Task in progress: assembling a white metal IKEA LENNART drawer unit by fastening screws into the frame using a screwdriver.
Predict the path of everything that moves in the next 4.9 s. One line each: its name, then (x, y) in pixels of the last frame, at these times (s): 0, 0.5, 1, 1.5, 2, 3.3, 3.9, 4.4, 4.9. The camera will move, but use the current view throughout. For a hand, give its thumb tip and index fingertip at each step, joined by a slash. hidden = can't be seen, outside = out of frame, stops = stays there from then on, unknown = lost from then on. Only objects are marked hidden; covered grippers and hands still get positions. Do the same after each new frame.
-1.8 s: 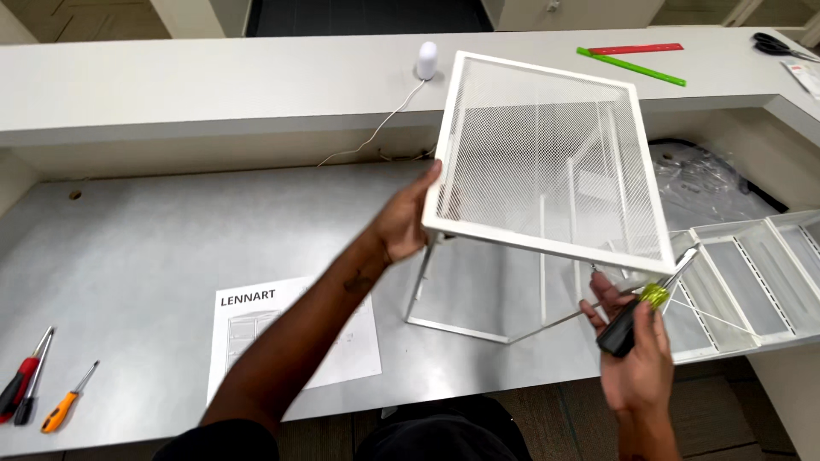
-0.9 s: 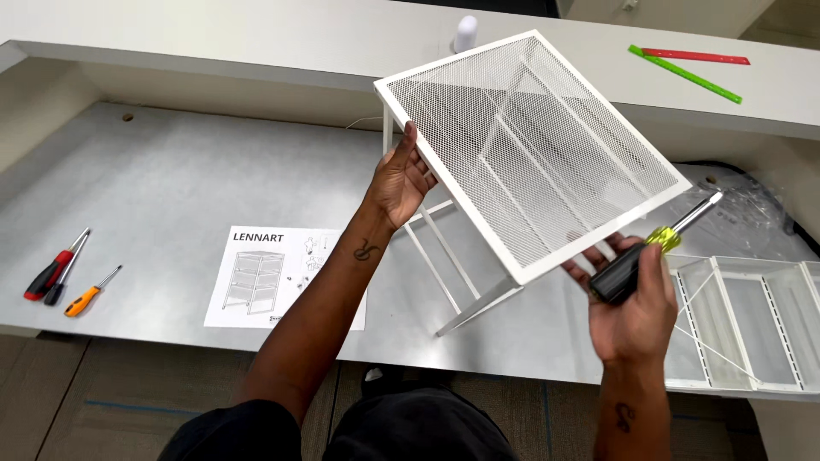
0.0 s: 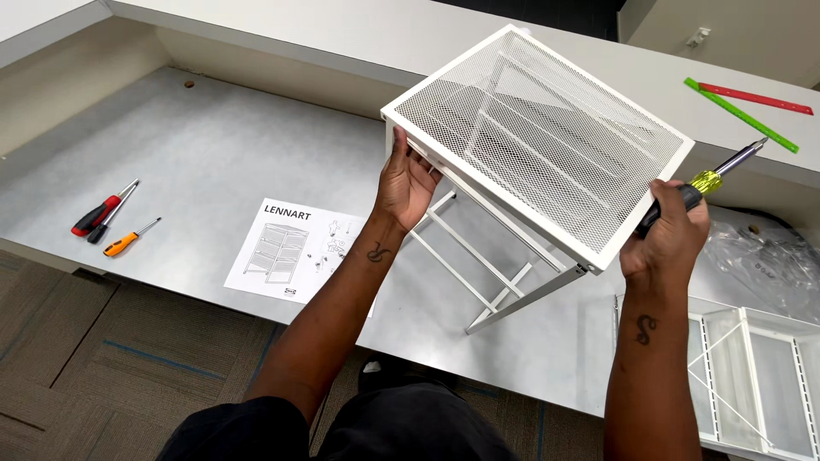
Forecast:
white metal drawer frame with mesh top: (528, 169) (527, 164) (528, 163) (526, 162) (526, 161) (572, 187) stops
black and yellow-green screwdriver: (702, 186) (700, 180) (701, 173) (691, 162) (709, 256) hidden (466, 363) (456, 359) (437, 324)
left hand: (396, 128)/(421, 117) (393, 118)/(408, 126) (392, 124)/(405, 149) (408, 147)/(418, 152) (412, 159)/(425, 166) (386, 294)/(384, 296) (329, 263)/(330, 265) (334, 276)/(334, 257) (419, 264)/(424, 261)
right hand: (655, 184)/(670, 191) (657, 177)/(670, 185) (660, 173)/(673, 179) (667, 156)/(663, 167) (685, 244)/(670, 252) unknown

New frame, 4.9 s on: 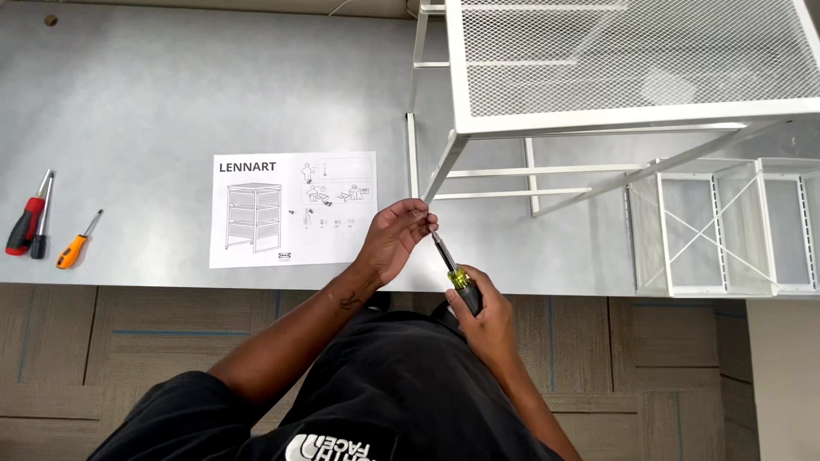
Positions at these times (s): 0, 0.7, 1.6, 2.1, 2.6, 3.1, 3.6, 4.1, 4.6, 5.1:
white metal drawer frame with mesh top: (602, 83) (602, 83) (602, 83) (602, 83) (616, 70) (637, 80) (641, 93) (605, 133) (586, 156) (600, 151)
black and yellow-green screwdriver: (457, 275) (487, 269) (490, 263) (495, 261) (515, 258) (554, 264) (572, 284) (599, 297) (520, 288) (501, 267)
small metal screw: (429, 227) (461, 216) (468, 207) (476, 204) (502, 192) (542, 189) (516, 263) (516, 263) hidden hidden
left hand: (422, 212)/(426, 206) (450, 212)/(451, 206) (458, 202)/(458, 197) (459, 203)/(456, 192) (470, 145)/(481, 131) (522, 183)/(526, 180) (558, 204)/(547, 214) (562, 211)/(555, 211) (559, 209)/(542, 215) (556, 206)/(550, 207)
right hand: (448, 290)/(459, 269) (478, 283)/(486, 259) (485, 277)/(488, 252) (486, 275)/(494, 249) (504, 275)/(515, 248) (542, 279)/(556, 252) (558, 299)/(573, 267) (580, 291)/(581, 301) (513, 277)/(505, 280) (491, 260)/(487, 262)

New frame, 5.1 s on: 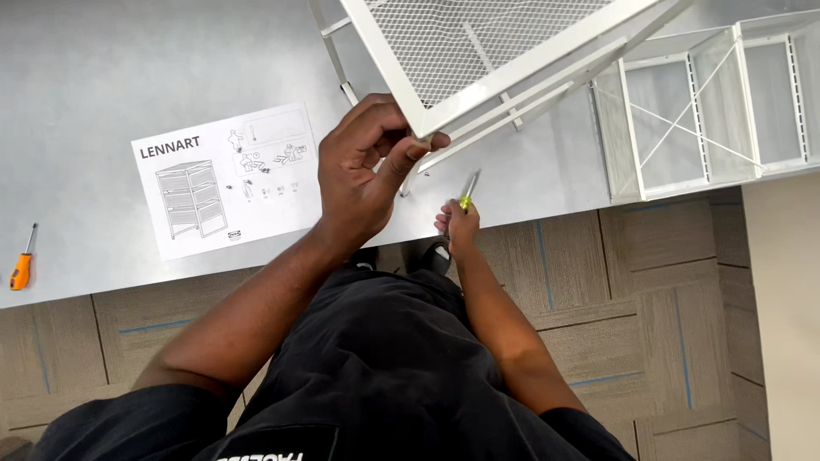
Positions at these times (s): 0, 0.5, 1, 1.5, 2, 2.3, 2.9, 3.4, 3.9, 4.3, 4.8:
white metal drawer frame with mesh top: (480, 54) (502, 20) stops
black and yellow-green screwdriver: (464, 204) (444, 166) (438, 174) (428, 178) (413, 177) (445, 187) (474, 204) (495, 200) (500, 232) (505, 232) (495, 236)
left hand: (422, 138)/(432, 138) (384, 174)/(389, 149) (365, 210)/(375, 207) (379, 217)/(388, 217) (380, 231)/(388, 234) (399, 224)/(405, 226) (455, 212)/(455, 205) (462, 202)/(463, 197) (452, 187)/(454, 181) (456, 192)/(458, 185) (446, 180)/(450, 175)
right hand: (452, 198)/(450, 201) (438, 174)/(447, 165) (429, 184)/(440, 176) (428, 189)/(436, 179) (421, 191)/(429, 190) (434, 199)/(436, 203) (457, 208)/(456, 211) (483, 207)/(465, 198) (485, 238)/(491, 197) (496, 230)/(496, 196) (482, 246)/(477, 202)

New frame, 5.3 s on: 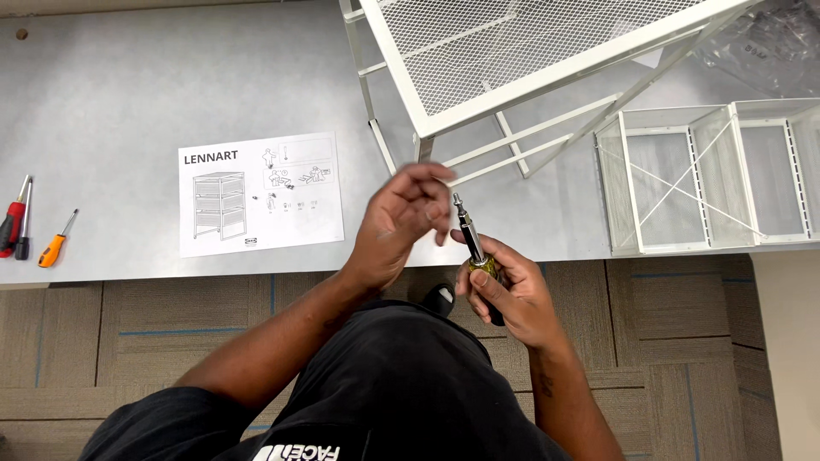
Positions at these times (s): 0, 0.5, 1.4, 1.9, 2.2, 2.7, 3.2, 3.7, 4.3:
white metal drawer frame with mesh top: (512, 61) (518, 60) (514, 58) (502, 53) (494, 51) (494, 44) (483, 44) stops
black and yellow-green screwdriver: (480, 262) (475, 240) (488, 243) (506, 242) (500, 231) (519, 258) (515, 265) (506, 274) (505, 273)
small metal screw: (456, 197) (445, 158) (456, 154) (458, 160) (460, 156) (467, 167) (464, 177) stops
left hand: (440, 205)/(444, 178) (431, 150)/(420, 105) (443, 151)/(445, 117) (446, 161)/(453, 129) (449, 161)/(453, 128) (456, 169)/(460, 139) (453, 176)/(455, 148) stops
right hand: (475, 274)/(460, 236) (473, 253)/(456, 209) (490, 253)/(475, 209) (498, 261)/(502, 226) (504, 261)/(508, 195) (512, 286)/(531, 245) (519, 297)/(530, 270) (485, 324)/(525, 283) (487, 322)/(523, 285)

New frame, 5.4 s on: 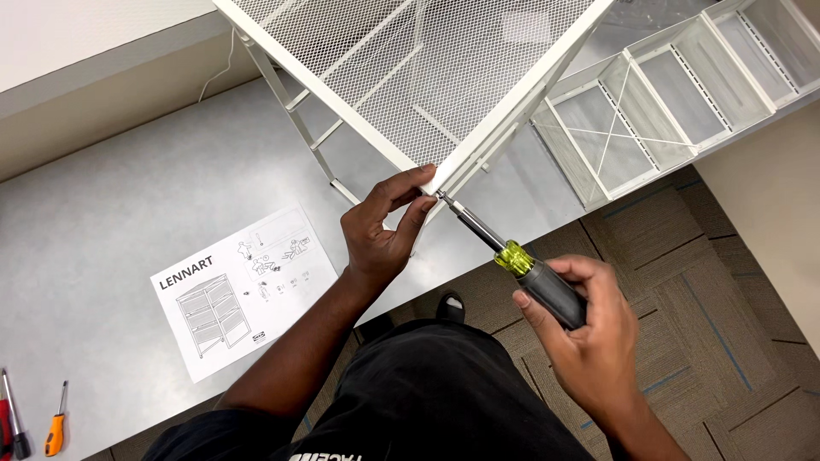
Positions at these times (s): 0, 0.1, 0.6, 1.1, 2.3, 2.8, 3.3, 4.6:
left hand: (429, 199)/(423, 175) (428, 198)/(423, 174) (391, 177)/(400, 150) (406, 171)/(415, 159) (414, 172)/(416, 172) (409, 173)/(413, 172) (407, 172)/(409, 174) (400, 165)/(409, 164)
right hand: (521, 301)/(550, 270) (524, 299)/(531, 272) (511, 297)/(530, 265) (507, 304)/(540, 269) (522, 298)/(487, 281) (519, 298)/(532, 278) (527, 293)/(518, 281) (510, 298)/(531, 277)

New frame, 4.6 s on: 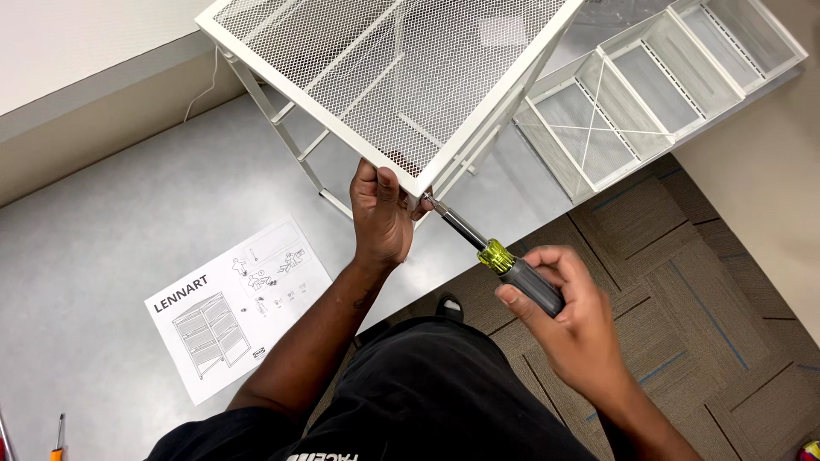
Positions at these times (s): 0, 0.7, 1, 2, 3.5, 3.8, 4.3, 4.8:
black and yellow-green screwdriver: (496, 257) (489, 266) (494, 260) (492, 268) (437, 266) (429, 251) (418, 254) (428, 245)
small metal screw: (427, 196) (426, 202) (423, 204) (427, 203) (381, 195) (365, 187) (360, 185) (358, 184)
left hand: (387, 169)/(397, 168) (388, 175)/(396, 176) (384, 176)/(386, 191) (395, 174)/(394, 184) (345, 173)/(363, 152) (328, 167)/(350, 155) (322, 161)/(343, 143) (319, 170)/(337, 160)
right hand: (504, 292)/(523, 270) (498, 303)/(503, 284) (496, 293)/(522, 260) (507, 294)/(483, 286) (440, 304)/(449, 262) (437, 288)/(430, 255) (422, 288)/(421, 256) (441, 283)/(438, 266)

